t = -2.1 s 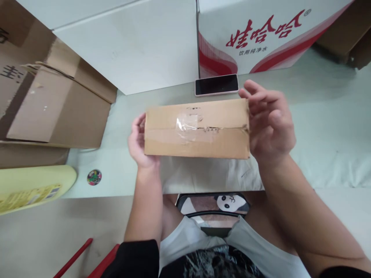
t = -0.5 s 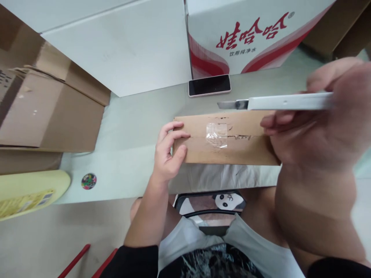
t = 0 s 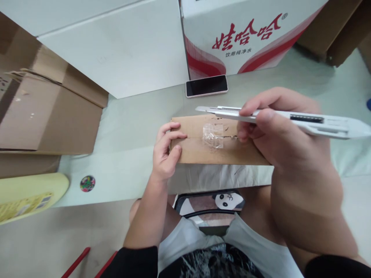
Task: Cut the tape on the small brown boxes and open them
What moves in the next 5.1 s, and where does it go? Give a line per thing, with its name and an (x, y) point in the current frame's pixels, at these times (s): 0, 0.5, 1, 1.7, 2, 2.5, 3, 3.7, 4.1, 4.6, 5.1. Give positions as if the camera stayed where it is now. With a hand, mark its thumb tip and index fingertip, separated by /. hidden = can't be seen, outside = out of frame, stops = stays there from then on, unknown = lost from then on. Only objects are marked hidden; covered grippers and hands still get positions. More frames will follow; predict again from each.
white utility knife: (287, 121) (282, 133) (272, 132) (265, 134) (263, 136) (259, 138) (259, 139) (258, 139) (258, 139) stops
right hand: (243, 112)/(248, 118) (227, 130)/(236, 134) (225, 128)/(230, 125) (224, 130)/(225, 128) (223, 133)/(223, 131) (221, 135)/(222, 134) (217, 136)/(222, 135) stops

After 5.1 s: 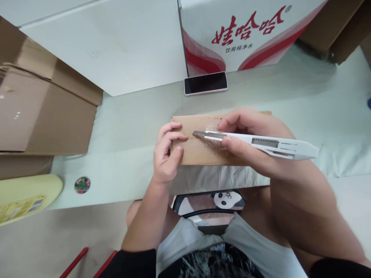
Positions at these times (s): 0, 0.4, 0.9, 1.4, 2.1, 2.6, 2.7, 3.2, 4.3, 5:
white utility knife: (259, 143) (257, 142) (259, 144) (277, 135) (273, 125) (275, 122) (274, 121) (272, 122) (282, 126) (285, 125)
right hand: (215, 139)/(221, 138) (216, 140)/(221, 139) (219, 141)/(225, 143) (232, 133)/(224, 130) (225, 140)/(219, 140) (225, 137)/(221, 134) (225, 137)/(221, 134) (225, 136)/(218, 136) (229, 138)/(233, 143) (233, 136)/(236, 143)

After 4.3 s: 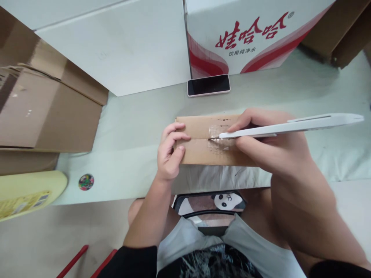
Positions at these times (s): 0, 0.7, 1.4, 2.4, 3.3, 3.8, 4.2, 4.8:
small brown cardboard box: (225, 141) (225, 140) (225, 140) (225, 140) (226, 142) (227, 149) (227, 147) (227, 146)
white utility knife: (283, 127) (287, 126) (286, 127) (295, 126) (322, 137) (353, 148) (332, 148) (316, 152)
left hand: (184, 149)/(187, 140) (184, 148)/(188, 140) (183, 148)/(189, 140) (183, 148)/(187, 140) (209, 170)/(197, 143) (205, 169)/(195, 153) (206, 168)/(197, 152) (208, 169)/(197, 153)
right hand: (231, 138)/(235, 144) (235, 137)/(238, 143) (235, 136)/(239, 144) (239, 133)/(234, 135) unknown

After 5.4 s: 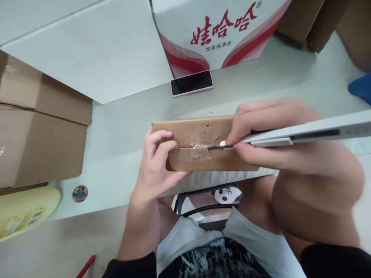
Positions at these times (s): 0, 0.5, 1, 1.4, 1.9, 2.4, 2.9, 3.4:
white utility knife: (293, 134) (287, 137) (285, 138) (289, 135) (283, 133) (299, 135) (298, 135) (306, 135)
right hand: (236, 141)/(239, 154) (222, 143)/(220, 150) (219, 144)/(219, 150) (223, 142)/(222, 150) (221, 138)/(220, 144) (230, 144)/(232, 151) (231, 141)/(234, 149) (239, 139)/(249, 149)

